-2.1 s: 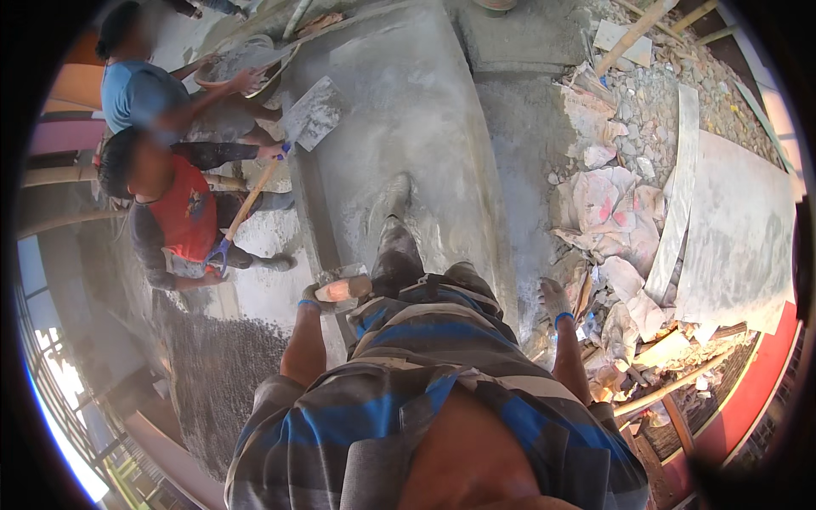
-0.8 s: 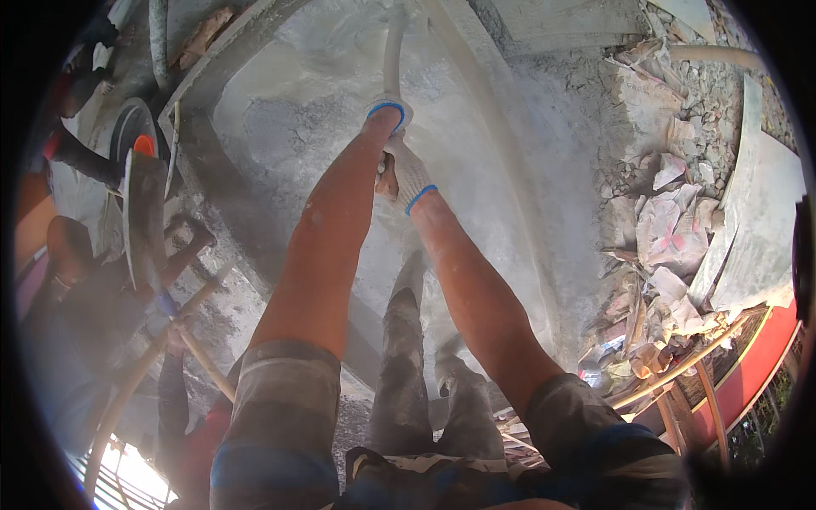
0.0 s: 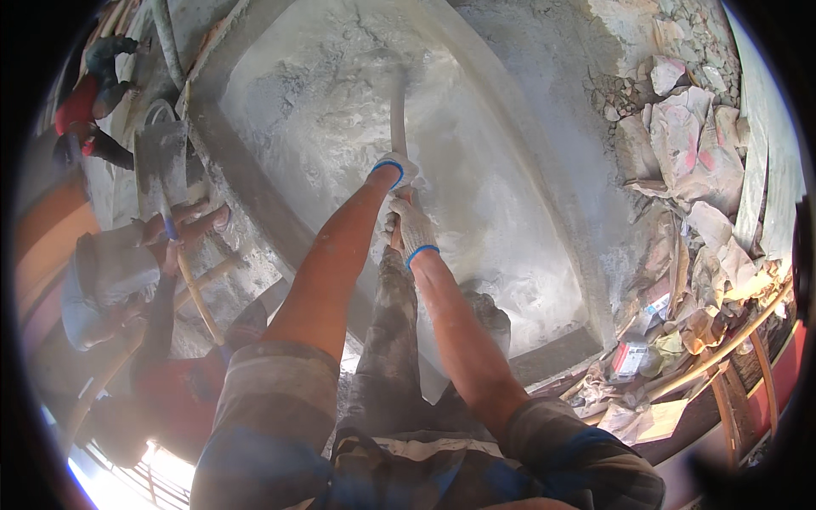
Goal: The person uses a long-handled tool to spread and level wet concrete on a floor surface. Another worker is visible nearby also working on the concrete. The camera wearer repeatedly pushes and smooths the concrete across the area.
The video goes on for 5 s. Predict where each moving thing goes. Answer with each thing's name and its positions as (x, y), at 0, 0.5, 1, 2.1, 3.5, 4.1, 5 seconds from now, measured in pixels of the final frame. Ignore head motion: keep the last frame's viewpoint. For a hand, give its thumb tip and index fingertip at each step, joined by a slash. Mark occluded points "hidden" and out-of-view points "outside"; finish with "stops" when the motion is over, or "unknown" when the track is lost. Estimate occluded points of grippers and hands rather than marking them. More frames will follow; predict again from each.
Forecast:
long wooden-handled hoe: (398, 138) (480, 228) (439, 233) (357, 76) (410, 197) (303, 59) (431, 235)
left hand: (411, 170)/(400, 168) (494, 250)/(490, 252) (460, 251)/(457, 252) (377, 84)/(376, 99) (434, 212)/(433, 215) (327, 65)/(327, 72) (451, 243)/(446, 244)
right hand: (391, 199)/(393, 207) (474, 323)/(471, 328) (460, 367)/(469, 363) (370, 117)/(376, 126) (452, 324)/(464, 319) (314, 121)/(328, 127) (463, 336)/(466, 346)

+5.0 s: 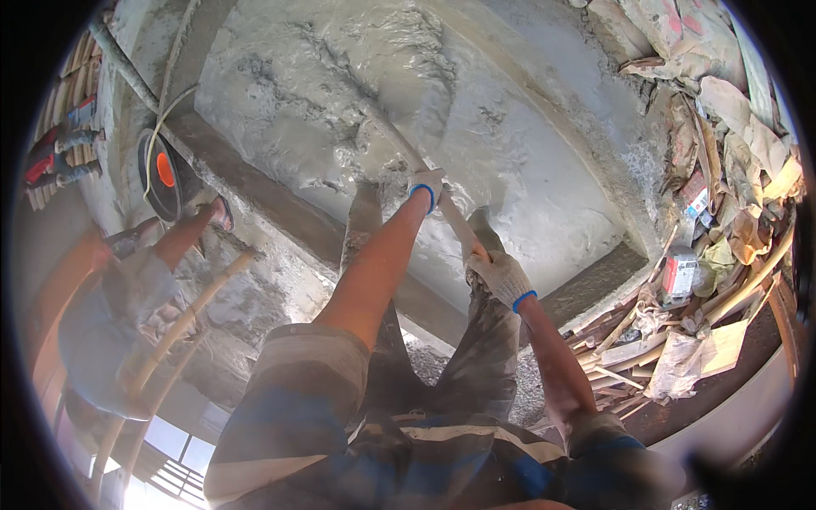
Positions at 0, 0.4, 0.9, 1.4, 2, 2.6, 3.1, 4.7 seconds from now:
long wooden-handled hoe: (413, 158) (492, 203) (362, 104) (246, 59) (286, 93) (470, 196) (419, 155) (401, 130)
left hand: (444, 167)/(440, 171) (511, 205)/(509, 209) (387, 110)/(388, 114) (274, 55)/(276, 62) (312, 103)/(307, 106) (496, 196)/(493, 200) (451, 165)/(450, 170) (428, 132)/(428, 135)
right hand: (470, 258)/(481, 273) (559, 338)/(569, 341) (437, 232)/(448, 233) (284, 113)/(302, 123) (308, 152)/(322, 174) (550, 303)/(561, 298) (474, 276)/(488, 278) (469, 248)/(481, 255)

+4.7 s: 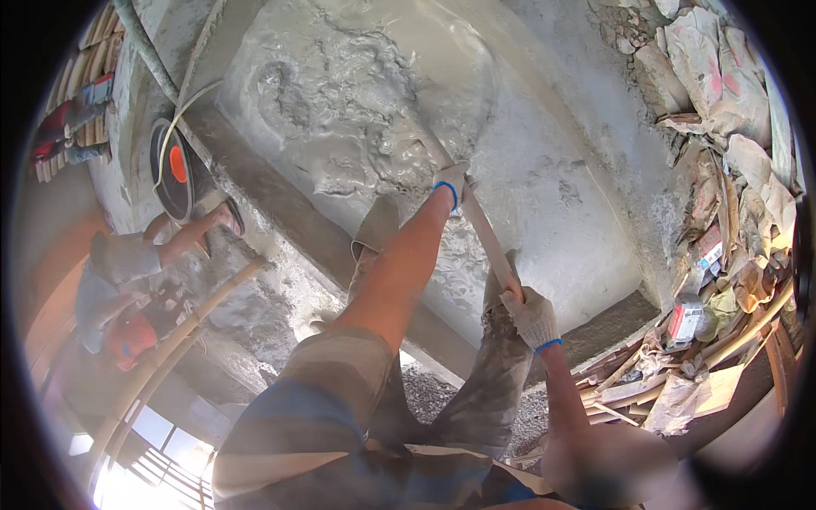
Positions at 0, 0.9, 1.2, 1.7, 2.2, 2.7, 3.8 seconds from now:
long wooden-handled hoe: (441, 159) (371, 124) (286, 67) (266, 96) (423, 174) (520, 258) (261, 79)
left hand: (464, 162)/(463, 165) (399, 125)/(400, 133) (309, 66)/(310, 71) (299, 108)/(294, 113) (448, 170)/(446, 174) (550, 272)/(546, 273) (294, 86)/(294, 95)
right hand: (504, 294)/(513, 299) (460, 251)/(472, 255) (335, 146)/(350, 159) (285, 154)/(300, 174) (506, 278)/(519, 281) (574, 381)/(584, 379) (271, 126)/(285, 145)

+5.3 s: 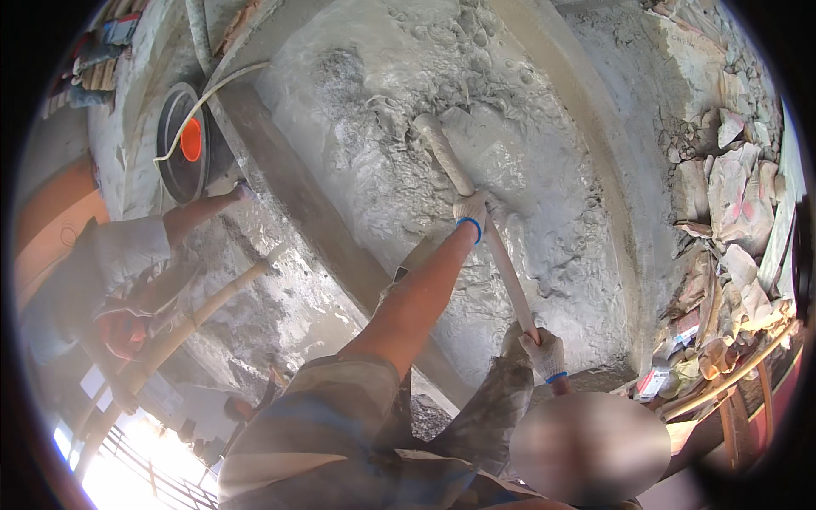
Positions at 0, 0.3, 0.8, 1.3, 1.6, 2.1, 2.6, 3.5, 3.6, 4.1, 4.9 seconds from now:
long wooden-handled hoe: (464, 187) (411, 123) (324, 87) (442, 182) (507, 260) (515, 262) (426, 140) (379, 146) (410, 163) (532, 314) (405, 151)
left hand: (486, 190)/(483, 193) (432, 127)/(430, 132) (363, 111)/(357, 115) (448, 183)/(442, 188) (519, 250)/(515, 252) (530, 262)/(526, 264) (447, 144)/(444, 149) (396, 156)/(390, 160) (419, 171)/(413, 176) (529, 278)/(527, 279) (421, 148)/(420, 153)
right hand: (522, 337)/(528, 340) (460, 233)/(469, 240) (341, 153)/(350, 176) (473, 297)/(475, 315) (563, 382)/(568, 379) (560, 388)/(566, 386) (480, 280)/(486, 283) (400, 252)/(403, 268) (430, 272)/(430, 292) (565, 410)/(570, 410) (475, 286)/(485, 288)

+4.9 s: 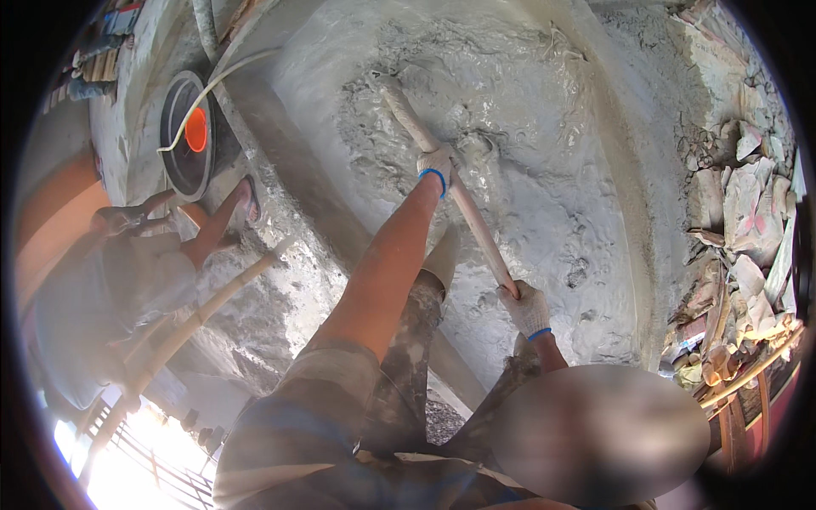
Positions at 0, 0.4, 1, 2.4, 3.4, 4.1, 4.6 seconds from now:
long wooden-handled hoe: (430, 147) (355, 91) (388, 165) (407, 169) (443, 216) (524, 293) (437, 180)
left hand: (446, 144)/(444, 149) (374, 98)/(373, 102) (409, 178)/(404, 180) (394, 118)/(394, 126) (440, 196)/(435, 204) (545, 299)/(541, 301) (448, 179)/(447, 185)
right hand: (497, 291)/(506, 292) (382, 167)/(399, 184) (427, 270)/(430, 288) (443, 263)/(451, 270) (487, 326)/(485, 314) (567, 413)/(574, 411) (495, 308)/(507, 311)

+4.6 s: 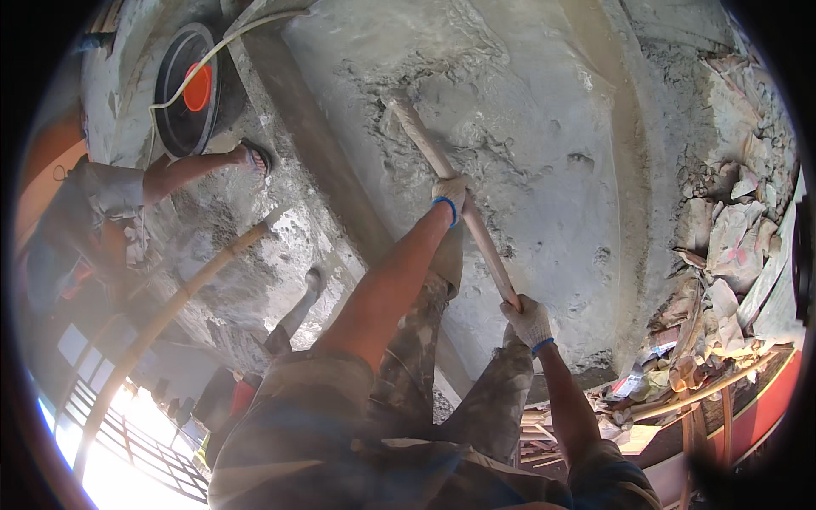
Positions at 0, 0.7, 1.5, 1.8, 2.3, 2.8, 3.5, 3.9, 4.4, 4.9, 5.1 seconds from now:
long wooden-handled hoe: (444, 170) (400, 155) (549, 307) (527, 259) (442, 97) (462, 144) (555, 333) (521, 287) (424, 135) (407, 78) (445, 135)
left hand: (453, 169)/(451, 174) (394, 164)/(386, 171) (562, 306)/(557, 306) (537, 262)/(530, 261) (470, 113)/(463, 119) (467, 155)/(452, 154) (570, 342)/(564, 341) (540, 294)/(536, 295) (451, 144)/(449, 151) (419, 102)/(407, 109) (448, 159)/(436, 160)
right hand: (496, 301)/(505, 303) (408, 250)/(414, 263) (567, 415)/(571, 413) (540, 382)/(541, 383) (482, 217)/(480, 236) (485, 251)/(478, 268) (567, 425)/(568, 423) (557, 390)/(557, 389) (471, 274)/(474, 275) (408, 150)/(406, 175) (457, 230)/(452, 245)

